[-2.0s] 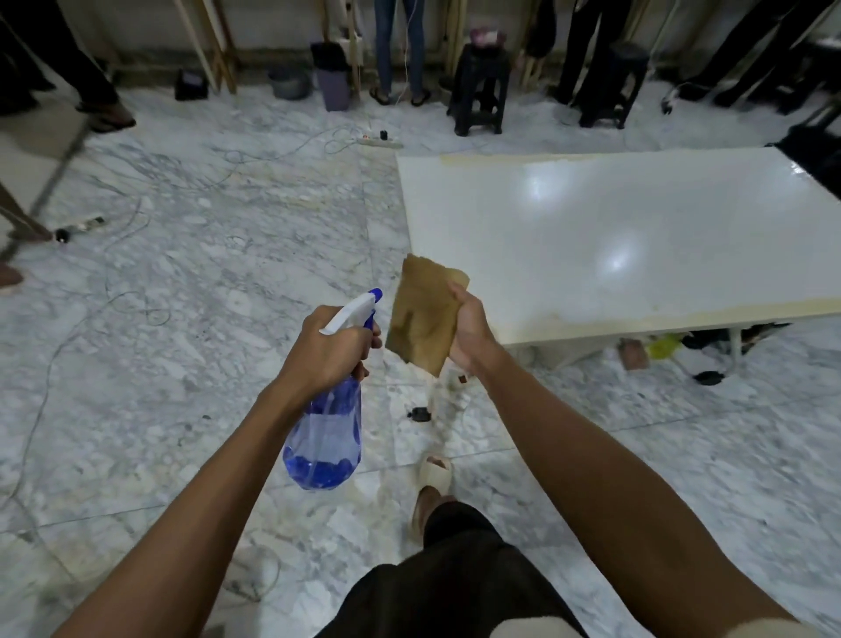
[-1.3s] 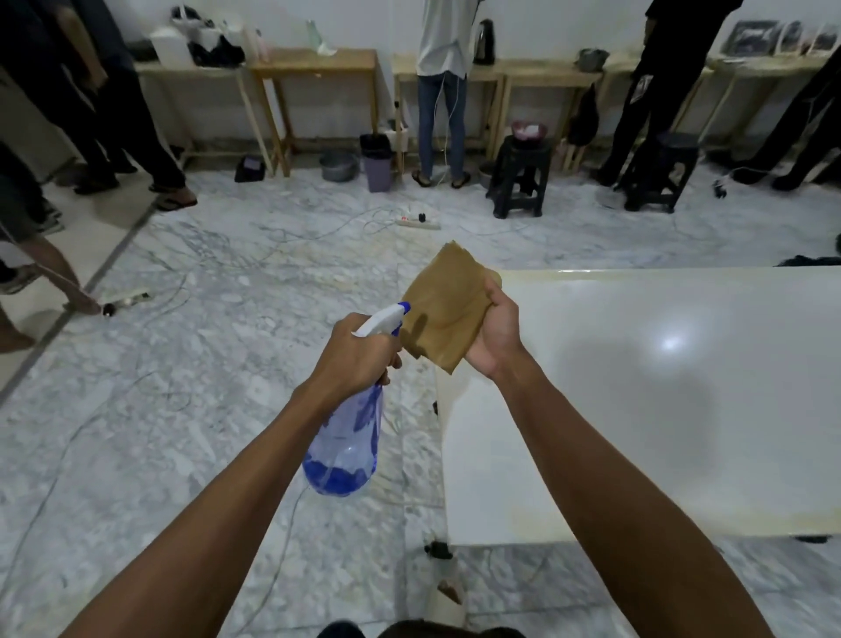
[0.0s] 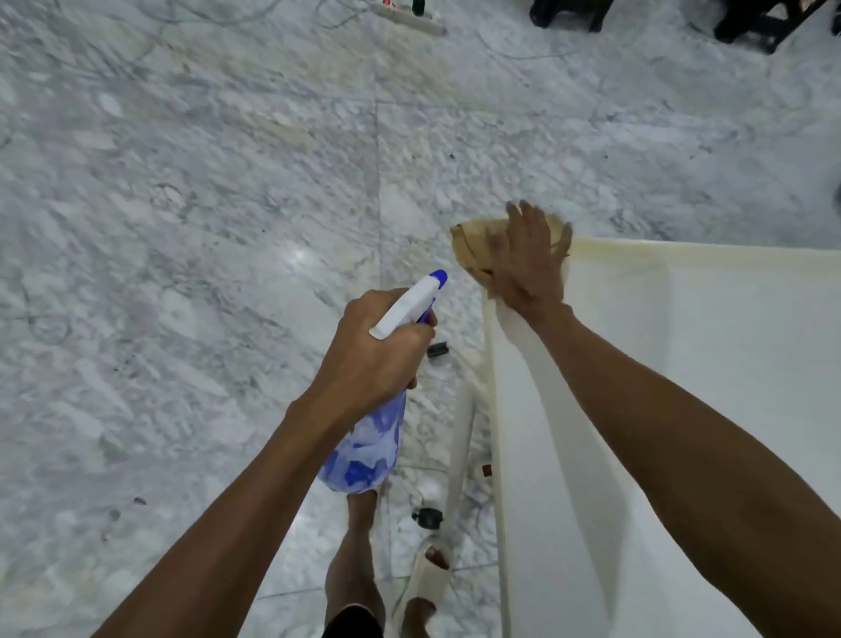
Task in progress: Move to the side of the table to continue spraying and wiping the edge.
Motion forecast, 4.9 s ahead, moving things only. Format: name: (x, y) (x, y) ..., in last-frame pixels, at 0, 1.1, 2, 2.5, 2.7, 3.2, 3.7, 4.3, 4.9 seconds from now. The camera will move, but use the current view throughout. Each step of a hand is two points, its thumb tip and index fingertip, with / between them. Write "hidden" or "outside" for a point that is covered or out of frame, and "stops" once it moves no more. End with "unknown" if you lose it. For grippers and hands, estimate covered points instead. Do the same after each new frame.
blue spray bottle with white trigger head: (376, 401) (377, 505) outside outside outside outside outside outside outside
folded tan cleaning cloth: (506, 251) (509, 284) (532, 491) outside outside outside outside outside outside
left hand: (413, 329)/(424, 336) (414, 428)/(421, 435) outside outside outside outside outside outside outside
right hand: (495, 228)/(514, 206) (479, 271)/(523, 239) (491, 483)/(541, 449) outside/(555, 610) outside outside outside outside outside

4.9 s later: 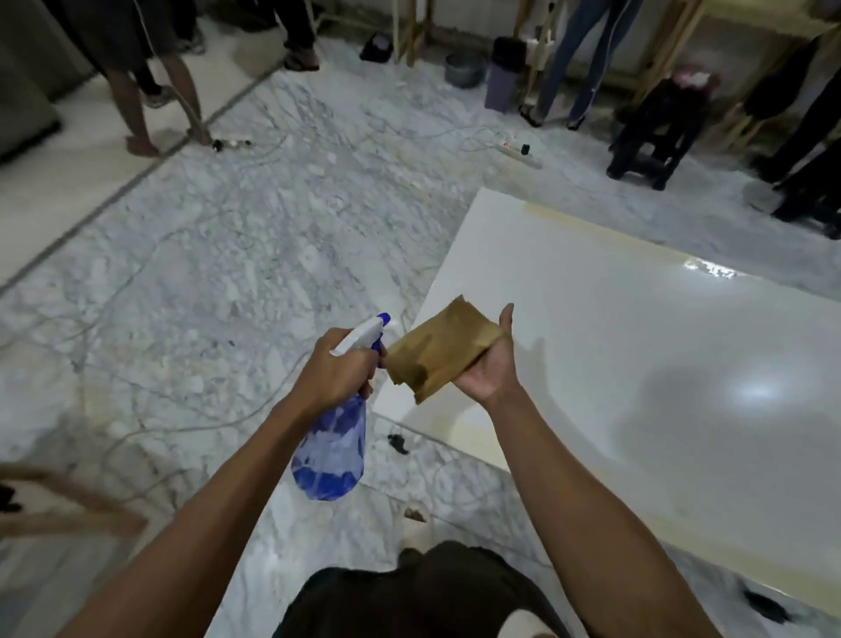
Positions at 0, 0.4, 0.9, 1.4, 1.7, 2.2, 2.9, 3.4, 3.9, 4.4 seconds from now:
blue spray bottle with white trigger head: (336, 420) (368, 535) outside (540, 606) (517, 609) (492, 619) outside outside outside outside
folded tan cleaning cloth: (440, 347) (427, 398) (443, 466) (492, 434) (461, 354) (394, 396) (446, 418) (549, 462) (657, 507) (761, 554)
left hand: (364, 361)/(377, 367) (380, 453)/(392, 452) (436, 580)/(444, 574) (513, 516)/(517, 522) (479, 531)/(488, 526) (447, 557)/(451, 547) (527, 597)/(530, 585) outside outside outside
right hand: (509, 301)/(449, 311) (433, 367)/(410, 374) (457, 425)/(419, 441) (490, 401)/(471, 423) (451, 347)/(445, 349) (403, 434)/(378, 402) (462, 463)/(434, 431) (561, 503)/(532, 469) (670, 549)/(639, 517) (791, 606)/(736, 559)

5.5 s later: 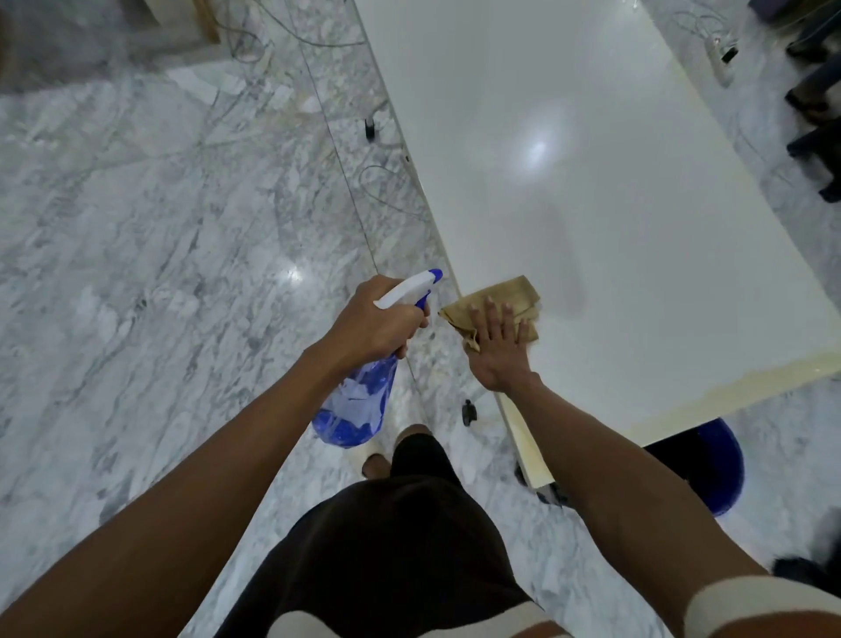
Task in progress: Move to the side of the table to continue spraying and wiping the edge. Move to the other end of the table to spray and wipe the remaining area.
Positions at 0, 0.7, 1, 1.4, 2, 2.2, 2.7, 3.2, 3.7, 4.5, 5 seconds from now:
blue spray bottle with white trigger head: (367, 372) (494, 567) (516, 624) (506, 601) (433, 452) (346, 329) (244, 141) outside outside outside outside
folded tan cleaning cloth: (493, 310) (546, 438) (564, 471) (572, 559) (550, 350) (475, 246) (367, 80) outside outside outside outside
left hand: (406, 321)/(422, 325) (537, 505)/(550, 503) (562, 556)/(579, 557) (559, 521)/(572, 539) (487, 382)/(497, 396) (390, 268)/(393, 282) (280, 88)/(295, 93) outside outside outside outside
right hand: (468, 340)/(480, 305) (515, 473)/(522, 431) (543, 516)/(542, 465) (589, 561)/(581, 529) (597, 316)/(547, 316) (546, 205)/(487, 209) (433, 27)/(380, 43) outside outside outside outside

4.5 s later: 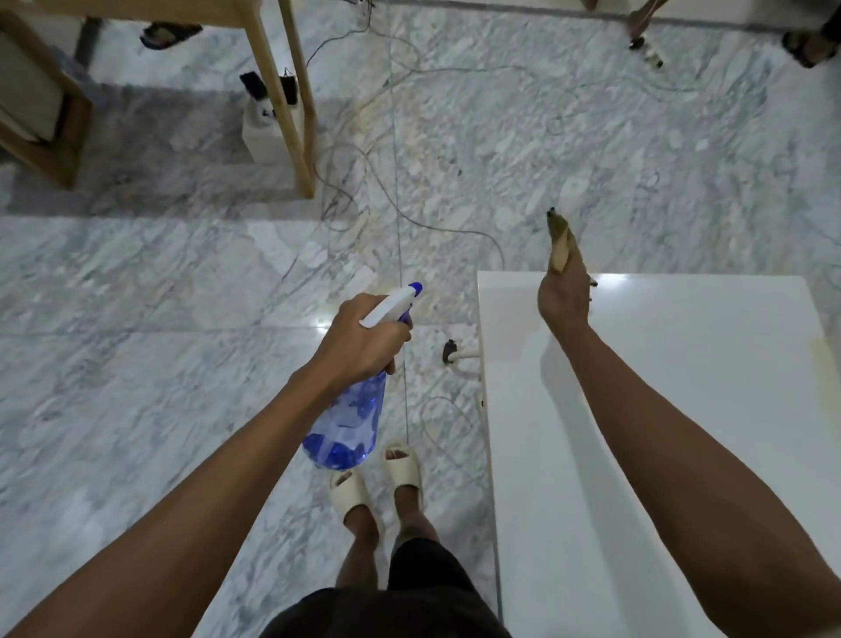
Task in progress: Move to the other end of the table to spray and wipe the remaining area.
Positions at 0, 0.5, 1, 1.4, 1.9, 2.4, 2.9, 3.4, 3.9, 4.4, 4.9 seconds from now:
blue spray bottle with white trigger head: (353, 392) (366, 386) (371, 410) (358, 448) (339, 486) (346, 520) (351, 589) outside outside outside outside
folded tan cleaning cloth: (561, 246) (494, 287) (500, 291) (503, 295) (502, 309) (505, 339) (510, 408) (520, 510) outside outside outside
left hand: (394, 331)/(399, 337) (395, 332)/(399, 336) (396, 358)/(405, 360) (386, 394)/(396, 396) (363, 427)/(374, 429) (373, 455)/(383, 460) (384, 526)/(393, 527) outside outside outside outside
right hand: (558, 277)/(559, 235) (484, 261)/(519, 244) (468, 271)/(519, 256) (468, 284)/(520, 259) (471, 306)/(518, 277) (474, 340)/(523, 313) (480, 407)/(532, 380) (490, 508)/(544, 483) outside outside outside

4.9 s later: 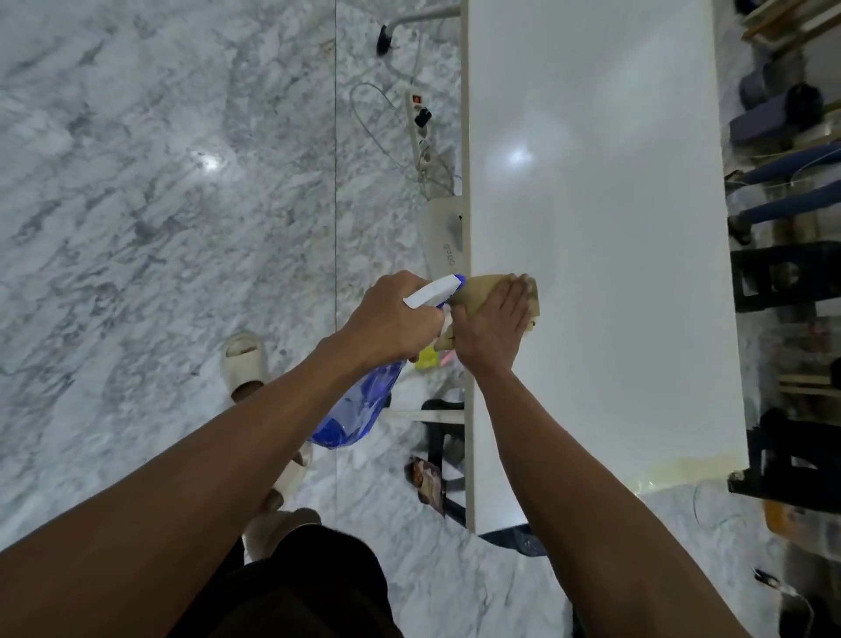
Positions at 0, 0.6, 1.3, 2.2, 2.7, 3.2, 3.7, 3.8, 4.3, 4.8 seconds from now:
blue spray bottle with white trigger head: (372, 374) (374, 563) outside (647, 557) (699, 424) (801, 483) (799, 501) (800, 495) (757, 477) (737, 481)
folded tan cleaning cloth: (490, 306) (494, 456) (504, 531) (786, 568) (768, 482) outside (791, 529) (801, 532) (746, 444) (740, 448)
left hand: (425, 320)/(421, 326) (438, 504)/(440, 503) outside/(451, 619) (740, 518)/(736, 523) (807, 439)/(768, 443) outside outside/(832, 502) outside/(830, 494) (796, 467)/(778, 470) (779, 473)/(754, 471)
right hand: (461, 305)/(516, 282) (463, 458)/(517, 428) (485, 563)/(510, 514) outside (834, 507)/(801, 477) outside outside/(796, 514) outside/(797, 516) (724, 430)/(736, 427) (712, 439)/(726, 430)

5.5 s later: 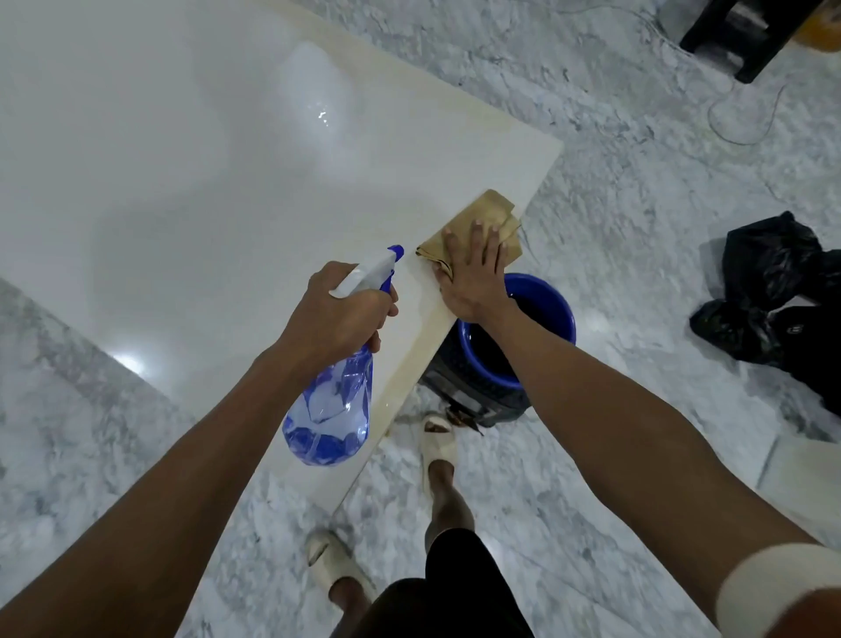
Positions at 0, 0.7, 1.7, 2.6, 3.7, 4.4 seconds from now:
blue spray bottle with white trigger head: (336, 372) (140, 617) outside (472, 276) (452, 206) (446, 223)
folded tan cleaning cloth: (473, 235) (371, 393) (315, 515) (591, 199) (533, 155) (537, 153)
left hand: (378, 304)/(389, 305) (195, 536)/(214, 542) (156, 622)/(182, 623) (554, 206)/(543, 233) (481, 160)/(496, 163) (478, 181)/(491, 184)
right hand: (437, 265)/(454, 229) (325, 427)/(357, 378) (384, 517)/(327, 482) (666, 182)/(594, 178) (528, 136)/(564, 120) (507, 150)/(544, 136)

